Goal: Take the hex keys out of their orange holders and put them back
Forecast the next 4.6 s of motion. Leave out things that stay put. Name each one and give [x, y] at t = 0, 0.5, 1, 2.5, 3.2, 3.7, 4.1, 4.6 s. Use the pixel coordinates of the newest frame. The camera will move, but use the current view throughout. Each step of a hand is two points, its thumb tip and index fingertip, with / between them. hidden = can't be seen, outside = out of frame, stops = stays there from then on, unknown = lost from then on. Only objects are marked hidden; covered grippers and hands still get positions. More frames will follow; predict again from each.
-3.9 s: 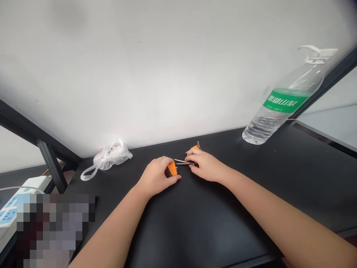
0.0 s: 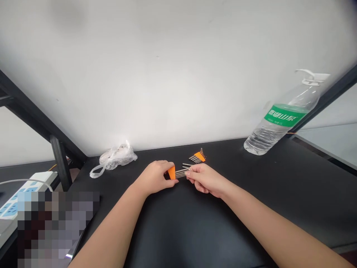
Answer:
largest silver hex key: [189, 165] [189, 165] [189, 165] [189, 165] [189, 165] [189, 165] [191, 166] [188, 174]
second-largest silver hex key: [187, 167] [187, 167] [187, 167] [187, 167] [187, 167] [187, 167] [191, 170] [188, 175]
bunch of small silver hex keys: [181, 173] [184, 179] [188, 181] [187, 184] [189, 188] [187, 189] stops
right hand: [187, 171]/[193, 179] [188, 172]/[195, 183] [192, 172]/[202, 183] [192, 183]/[195, 184] [198, 185]/[196, 184] [196, 191]/[197, 191] [198, 168]/[194, 167] [193, 181]/[192, 180]

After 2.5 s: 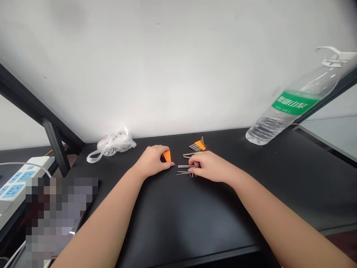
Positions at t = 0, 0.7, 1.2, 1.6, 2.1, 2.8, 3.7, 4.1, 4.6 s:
largest silver hex key: [190, 154] [190, 154] [190, 154] [190, 154] [187, 161] [184, 166] [192, 156] [180, 151] [173, 149]
second-largest silver hex key: [189, 157] [189, 157] [189, 157] [190, 158] [186, 163] [184, 168] stops
left hand: [173, 164]/[170, 157] [173, 164]/[170, 157] [173, 164]/[170, 157] [173, 164]/[170, 157] [173, 164]/[170, 157] [174, 163]/[173, 153] [177, 166]/[176, 154] [178, 166]/[178, 154] [177, 163]/[175, 150]
right hand: [191, 170]/[194, 171] [196, 172]/[194, 171] [194, 177]/[195, 178] [197, 156]/[193, 155] [191, 168]/[190, 167] [195, 163]/[194, 166] [202, 161]/[197, 160] [192, 154]/[184, 154] [192, 164]/[191, 166]

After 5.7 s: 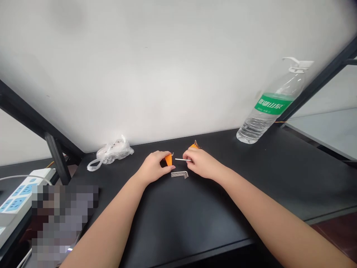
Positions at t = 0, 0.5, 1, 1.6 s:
second-largest silver hex key: [182, 159] [177, 157] [174, 156] [170, 155]
right hand: [191, 162]/[188, 163] [186, 159]/[182, 161] [185, 162]/[175, 162] [187, 167]/[184, 167]

